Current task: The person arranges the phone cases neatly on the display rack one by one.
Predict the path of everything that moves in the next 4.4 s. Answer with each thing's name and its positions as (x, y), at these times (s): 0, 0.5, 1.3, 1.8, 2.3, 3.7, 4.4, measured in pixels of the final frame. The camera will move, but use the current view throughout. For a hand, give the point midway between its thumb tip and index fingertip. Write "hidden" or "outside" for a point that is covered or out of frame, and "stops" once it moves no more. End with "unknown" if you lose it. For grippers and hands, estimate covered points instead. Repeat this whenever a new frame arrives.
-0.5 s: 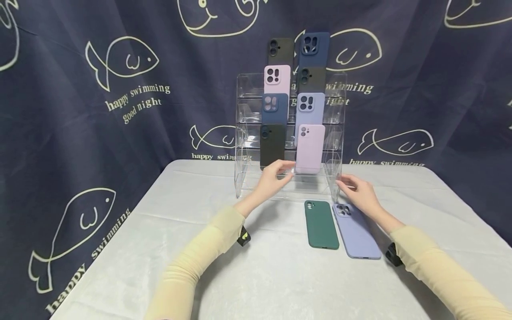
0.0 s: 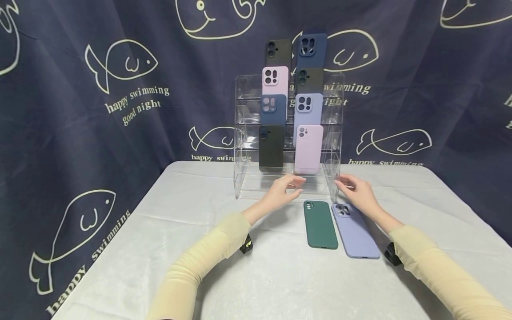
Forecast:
green phone case: (320, 225) (320, 225) (320, 225) (321, 225) (310, 236) (306, 250) (302, 241)
left hand: (309, 186) (313, 194) (315, 218) (315, 211) (316, 215) (308, 225) (302, 216)

